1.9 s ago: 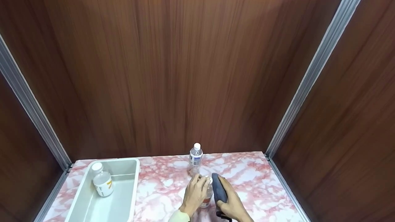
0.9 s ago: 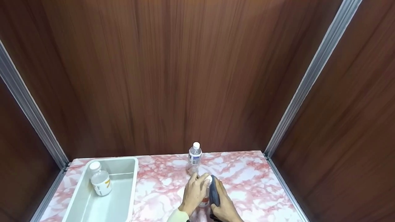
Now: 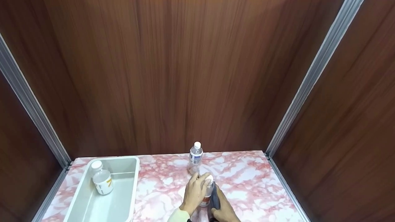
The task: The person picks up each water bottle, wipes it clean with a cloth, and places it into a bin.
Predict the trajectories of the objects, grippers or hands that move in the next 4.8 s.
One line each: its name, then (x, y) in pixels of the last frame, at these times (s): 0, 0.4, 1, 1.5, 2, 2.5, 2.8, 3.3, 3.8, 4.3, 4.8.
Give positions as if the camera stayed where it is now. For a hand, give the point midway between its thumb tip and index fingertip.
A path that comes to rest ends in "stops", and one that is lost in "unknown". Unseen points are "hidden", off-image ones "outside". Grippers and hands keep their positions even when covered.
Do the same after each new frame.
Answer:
dark gray folded cloth: (215, 200) (213, 204) (214, 207) (221, 196) (219, 194) (216, 196) (214, 197) (213, 201) (212, 205) (210, 210) (216, 208)
right hand: (217, 195) (216, 198) (216, 201) (223, 190) (222, 187) (219, 191) (217, 193) (217, 198) (216, 201) (212, 204) (219, 203)

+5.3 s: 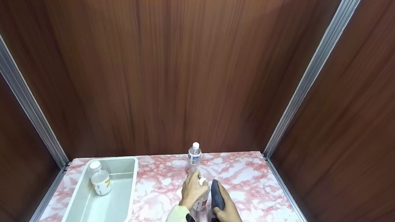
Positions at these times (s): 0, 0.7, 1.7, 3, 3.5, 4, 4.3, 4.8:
dark gray folded cloth: (217, 198) (212, 198) (211, 201) hidden hidden (208, 211) (209, 211) (212, 208)

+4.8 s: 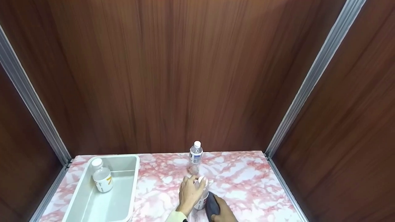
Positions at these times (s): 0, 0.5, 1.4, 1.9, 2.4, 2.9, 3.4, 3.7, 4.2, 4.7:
clear bottle with white, red and yellow label: (201, 196) (201, 195) (202, 194) (202, 194) (201, 194) (197, 191) (190, 183) (183, 180) (168, 173) (155, 173)
dark gray folded cloth: (212, 207) (216, 202) (215, 204) (215, 204) (215, 204) (220, 205) stops
left hand: (206, 177) (208, 179) (209, 178) (208, 179) (207, 178) (203, 175) (196, 169) (188, 167) (172, 162) (160, 161)
right hand: (215, 203) (220, 198) (219, 203) (219, 203) (220, 200) (213, 197) (195, 205) (177, 212) (151, 215) (134, 216)

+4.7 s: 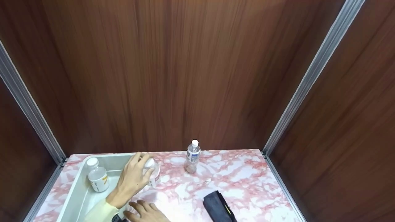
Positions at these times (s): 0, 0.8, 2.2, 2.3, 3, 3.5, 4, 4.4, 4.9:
clear bottle with white, red and yellow label: (152, 173) (140, 167) (123, 160) (122, 160) (117, 168) (116, 177) (118, 181) (119, 180) (121, 179)
left hand: (157, 160) (140, 155) (118, 149) (117, 150) (115, 153) (118, 158) (119, 161) stops
right hand: (130, 217) (123, 221) outside stops

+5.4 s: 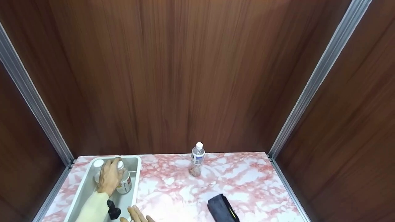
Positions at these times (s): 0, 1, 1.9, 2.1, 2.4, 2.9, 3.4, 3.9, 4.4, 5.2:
left hand: (126, 161) (124, 160) (135, 157) (140, 159) (149, 165) (171, 183) (182, 195) (186, 204) (188, 204) (191, 187)
right hand: outside outside (134, 214) (148, 208) (171, 201) (195, 196) (210, 198) (217, 205) (218, 209) (217, 209)

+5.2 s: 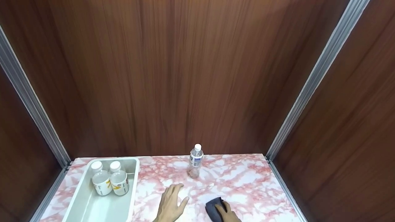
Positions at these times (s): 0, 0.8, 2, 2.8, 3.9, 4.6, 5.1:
dark gray folded cloth: (215, 210) (215, 208) (216, 206) (215, 207) (217, 203) (223, 188) (221, 182)
clear bottle with blue label: (196, 161) (196, 161) (196, 161) (198, 162) (202, 169) (202, 183) (201, 186)
left hand: (190, 189) (192, 162) (199, 149) (204, 151) (206, 156) (206, 168) (206, 173)
right hand: (216, 211) (216, 211) (216, 212) (216, 211) (222, 206) (226, 191) (222, 183)

